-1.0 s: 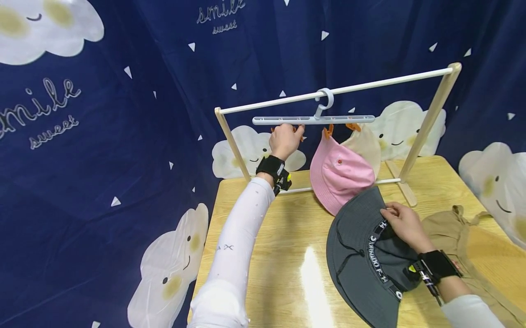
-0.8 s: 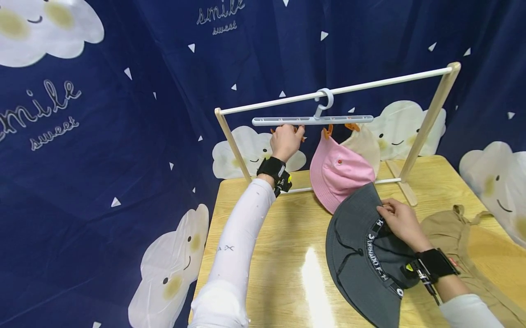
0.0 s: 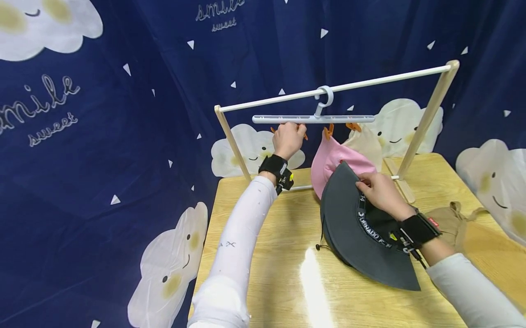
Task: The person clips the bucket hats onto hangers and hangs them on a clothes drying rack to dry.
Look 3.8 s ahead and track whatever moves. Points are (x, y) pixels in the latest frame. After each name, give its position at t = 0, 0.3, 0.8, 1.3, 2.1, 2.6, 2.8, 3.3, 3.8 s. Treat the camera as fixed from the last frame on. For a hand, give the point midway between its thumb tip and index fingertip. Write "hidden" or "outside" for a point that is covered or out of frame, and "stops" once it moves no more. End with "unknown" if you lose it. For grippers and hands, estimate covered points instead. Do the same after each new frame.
dark gray bucket hat with white lettering: (363, 230) (364, 226) (362, 214) (365, 210) (356, 206) (353, 205) (349, 208) (324, 198) (322, 194)
pale blue hanger with orange clips: (316, 118) (316, 118) (317, 120) (319, 120) (323, 120) (326, 120) (329, 118) (330, 117) (326, 114)
right hand: (358, 183) (351, 181) (342, 170) (334, 164) (324, 153) (319, 149) (320, 148) (322, 156) (322, 165)

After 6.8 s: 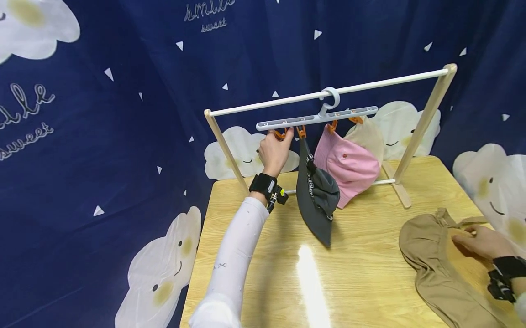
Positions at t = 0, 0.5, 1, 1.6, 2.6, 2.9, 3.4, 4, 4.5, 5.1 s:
tan straw hat with khaki fabric brim: hidden (449, 266) (447, 266) (445, 267) (411, 259) (399, 255) (368, 248) (345, 251) (321, 240) (289, 220)

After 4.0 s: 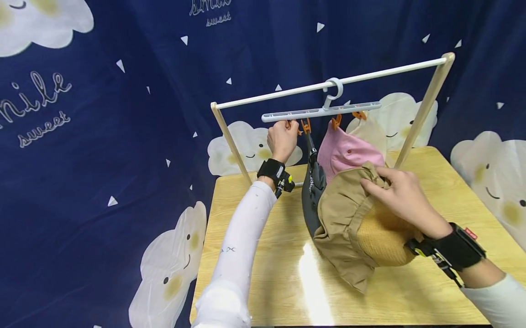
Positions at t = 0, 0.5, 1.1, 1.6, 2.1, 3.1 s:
tan straw hat with khaki fabric brim: (362, 225) (342, 214) (306, 201) (300, 196) (301, 192) (296, 189)
right hand: (371, 184) (353, 176) (321, 163) (308, 156) (306, 149) (298, 156)

